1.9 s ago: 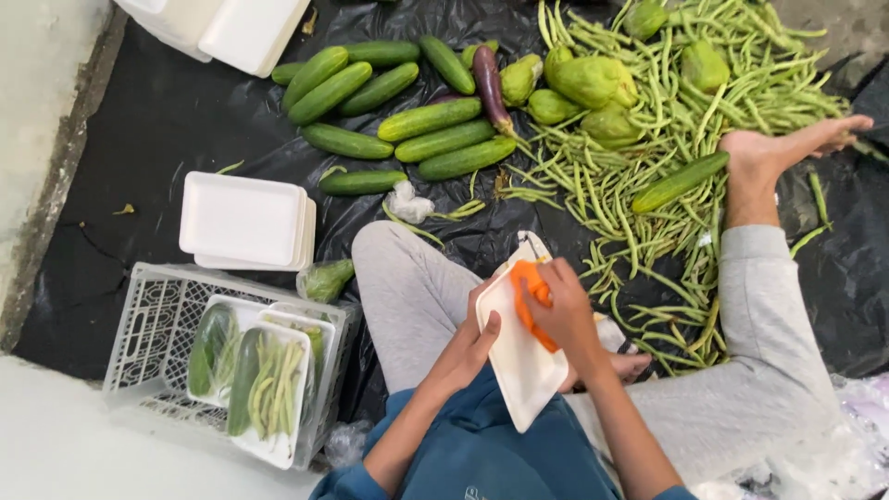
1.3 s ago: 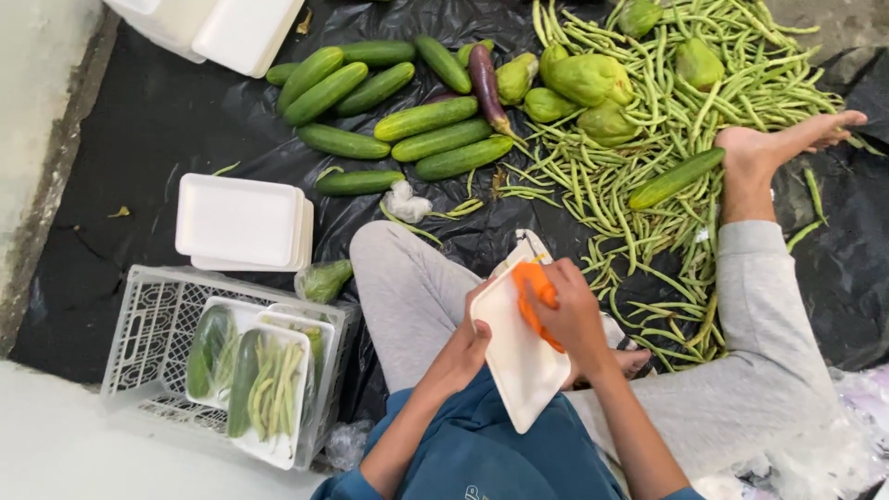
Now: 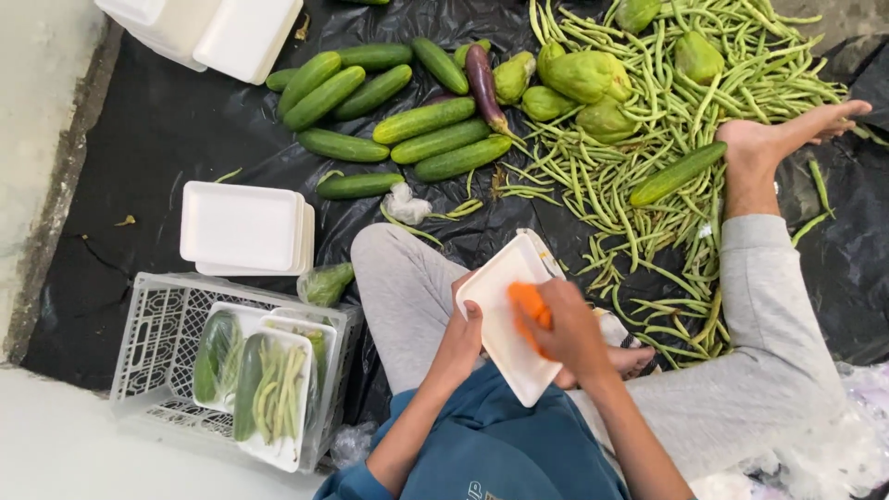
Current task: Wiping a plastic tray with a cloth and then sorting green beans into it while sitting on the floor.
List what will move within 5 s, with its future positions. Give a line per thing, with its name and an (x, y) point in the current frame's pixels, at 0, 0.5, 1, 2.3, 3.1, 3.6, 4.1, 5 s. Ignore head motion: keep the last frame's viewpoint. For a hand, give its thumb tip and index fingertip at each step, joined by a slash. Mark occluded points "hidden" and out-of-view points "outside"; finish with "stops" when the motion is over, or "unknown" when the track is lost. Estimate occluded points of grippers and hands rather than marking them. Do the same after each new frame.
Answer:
white foam tray: (513, 319) (506, 303) (518, 319) (534, 338) (520, 335) (508, 311) (511, 303) (519, 293)
orange cloth: (531, 312) (498, 345) (541, 312) (518, 319) (553, 324) (502, 356) (526, 327) (522, 308)
left hand: (466, 288)/(475, 262) (464, 271)/(448, 257) (485, 286)/(461, 275) (495, 294)/(500, 276) (501, 276)/(485, 259) (476, 255)/(466, 251) (499, 301)/(494, 290) (505, 329)/(477, 277)
right hand: (519, 315)/(536, 300) (482, 347)/(492, 329) (523, 312)/(545, 303) (500, 323)/(517, 306) (542, 323)/(560, 314) (492, 362)/(501, 341) (523, 337)/(534, 306) (518, 301)/(534, 286)

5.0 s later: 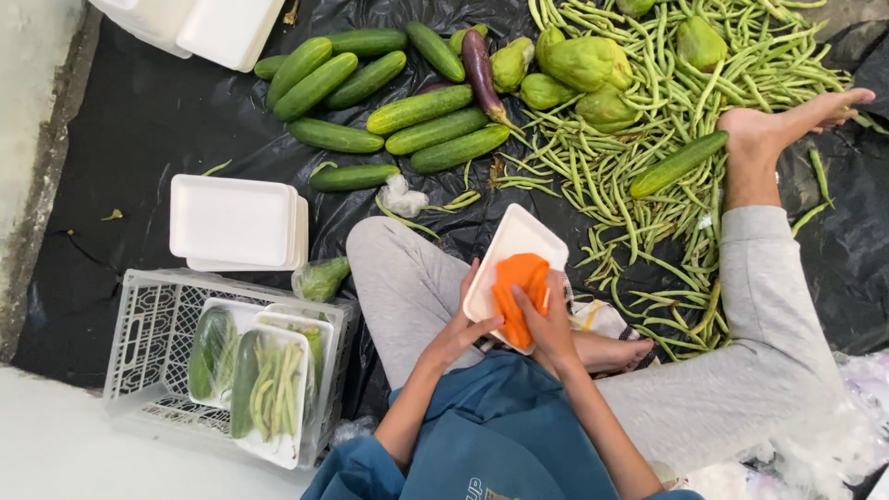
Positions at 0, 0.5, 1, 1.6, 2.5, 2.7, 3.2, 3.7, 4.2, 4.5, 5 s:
white foam tray: (517, 278) (513, 262) (508, 255) (507, 254) (507, 254) (511, 259) stops
orange cloth: (520, 293) (535, 266) (479, 256) (476, 247) (471, 253) (494, 252) (485, 254) (537, 247) (488, 272) (544, 253) (505, 288)
left hand: (502, 314)/(474, 262) (477, 248)/(464, 239) (464, 248)/(462, 236) (463, 244)/(458, 235) (462, 249)/(464, 240) (469, 252)/(466, 241) stops
right hand: (515, 286)/(531, 270) (534, 254)/(545, 240) (483, 271)/(478, 255) (469, 262)/(472, 253) (464, 272)/(464, 261) (492, 264)/(491, 254) (481, 266)/(481, 260) (535, 255)/(542, 236) (485, 288)/(482, 266) (541, 269)/(543, 247) (504, 311)/(496, 290)

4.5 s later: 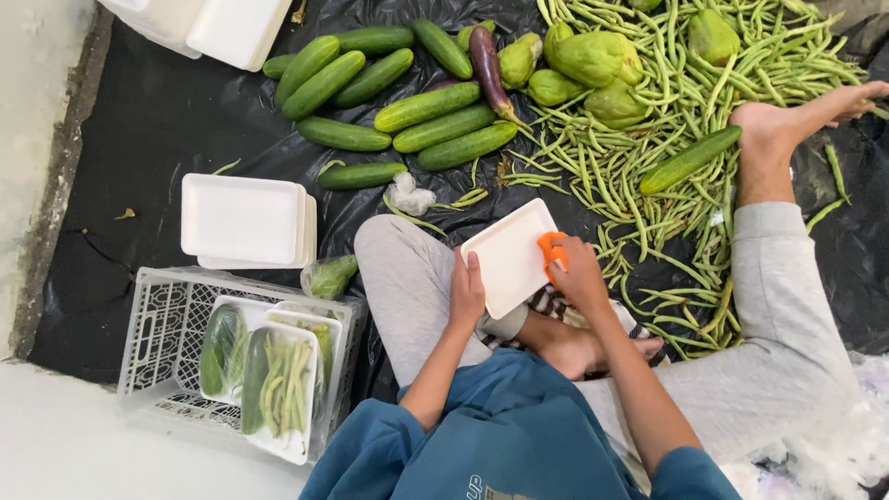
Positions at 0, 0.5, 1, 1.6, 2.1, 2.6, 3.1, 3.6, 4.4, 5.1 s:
orange cloth: (553, 253) (513, 288) (532, 269) (544, 254) (485, 259) (550, 250) (493, 262) (543, 251) (549, 254) (548, 291)
right hand: (550, 269)/(552, 247) (511, 312)/(504, 290) (526, 279)/(525, 258) (540, 250)/(541, 236) (478, 274)/(479, 261) (548, 249)/(549, 235) (492, 274)/(487, 252) (538, 250)/(543, 234) (541, 251)/(546, 236) (535, 296)/(542, 275)

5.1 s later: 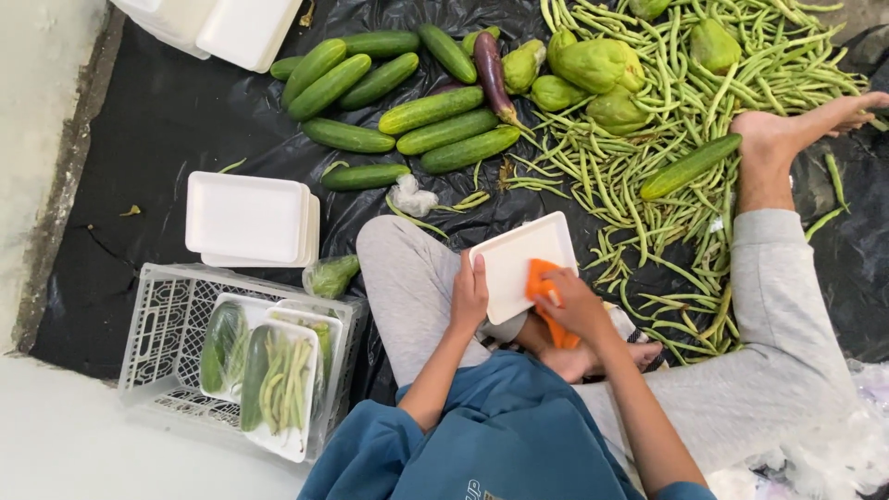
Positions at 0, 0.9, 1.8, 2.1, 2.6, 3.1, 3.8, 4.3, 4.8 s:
white foam tray: (524, 267) (536, 286) (563, 290) (570, 303) (542, 288) (562, 300) (563, 316) (550, 308) (532, 287)
orange cloth: (549, 294) (535, 300) (552, 302) (558, 284) (527, 328) (583, 280) (571, 273) (535, 286) (534, 305)
left hand: (479, 259)/(485, 251) (484, 275)/(508, 296) (521, 278)/(528, 267) (525, 295)/(519, 281) (502, 270)/(505, 253) (523, 287)/(520, 263) (526, 302)/(526, 277) (523, 290)/(511, 271) (496, 278)/(490, 250)
right hand: (536, 299)/(543, 278) (548, 292)/(532, 284) (545, 329)/(556, 301) (553, 298)/(564, 268) (526, 340)/(523, 310) (584, 282)/(581, 258) (568, 271)/(578, 248) (533, 296)/(539, 270) (535, 317)/(541, 288)

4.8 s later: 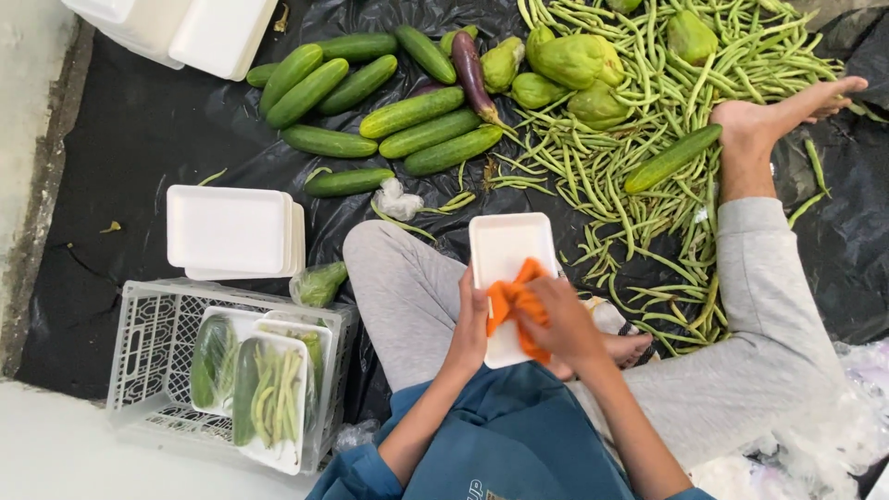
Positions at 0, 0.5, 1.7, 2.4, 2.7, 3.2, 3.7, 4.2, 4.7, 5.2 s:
white foam tray: (515, 289) (547, 317) (528, 307) (527, 303) (539, 313) (528, 304) (545, 316) (501, 280) (532, 311) (486, 264)
orange cloth: (520, 306) (547, 274) (512, 296) (529, 286) (561, 272) (511, 302) (551, 275) (507, 306) (559, 270) (498, 296)
left hand: (477, 282)/(473, 254) (506, 299)/(506, 275) (491, 291)/(491, 273) (487, 292)/(485, 264) (499, 303)/(500, 272) (492, 298)/(483, 270) (513, 314)/(509, 277) (462, 285)/(456, 250) (503, 305)/(504, 268) (447, 265)/(442, 240)
right hand: (521, 318)/(525, 289) (541, 271)/(548, 251) (509, 308)/(516, 281) (522, 298)/(533, 266) (553, 272)/(569, 255) (504, 314)/(512, 283) (542, 270)/(560, 254) (501, 324)/(504, 298) (551, 269)/(566, 252) (508, 337)/(506, 303)

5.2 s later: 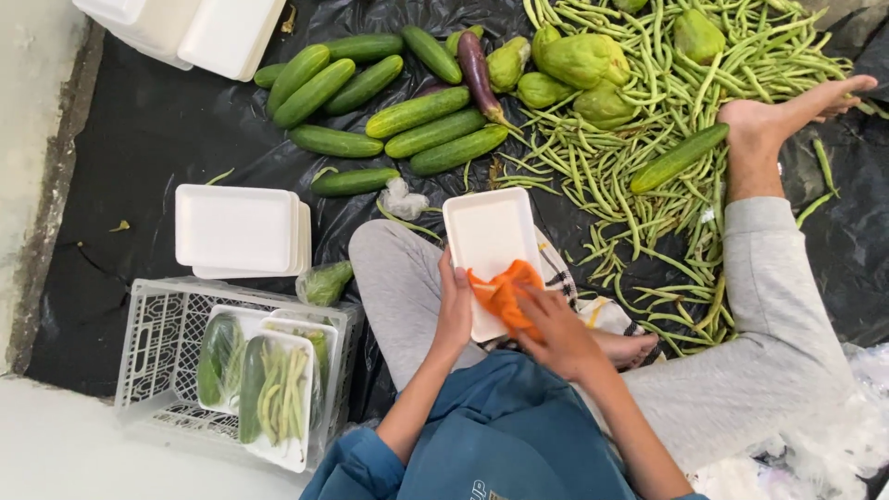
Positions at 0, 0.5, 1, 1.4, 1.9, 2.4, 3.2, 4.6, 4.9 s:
white foam tray: (496, 262) (532, 300) (500, 272) (521, 283) (529, 288) (523, 289) (521, 298) (554, 292) (551, 302)
orange cloth: (507, 296) (544, 262) (502, 300) (537, 254) (501, 290) (509, 262) (516, 271) (586, 283) (521, 291)
left hand: (458, 263)/(452, 239) (507, 291)/(504, 266) (474, 267)/(466, 248) (492, 262)/(495, 248) (501, 261)/(506, 247) (491, 259)/(498, 255) (496, 265)/(500, 261) (513, 263)/(510, 252) (497, 263)/(505, 258)
right hand: (517, 337)/(515, 302) (544, 272)/(554, 251) (497, 325)/(505, 311) (535, 266)/(547, 247) (512, 321)/(506, 305) (505, 295)/(506, 271) (512, 299)/(507, 286) (589, 269)/(610, 252) (497, 303)/(496, 284)

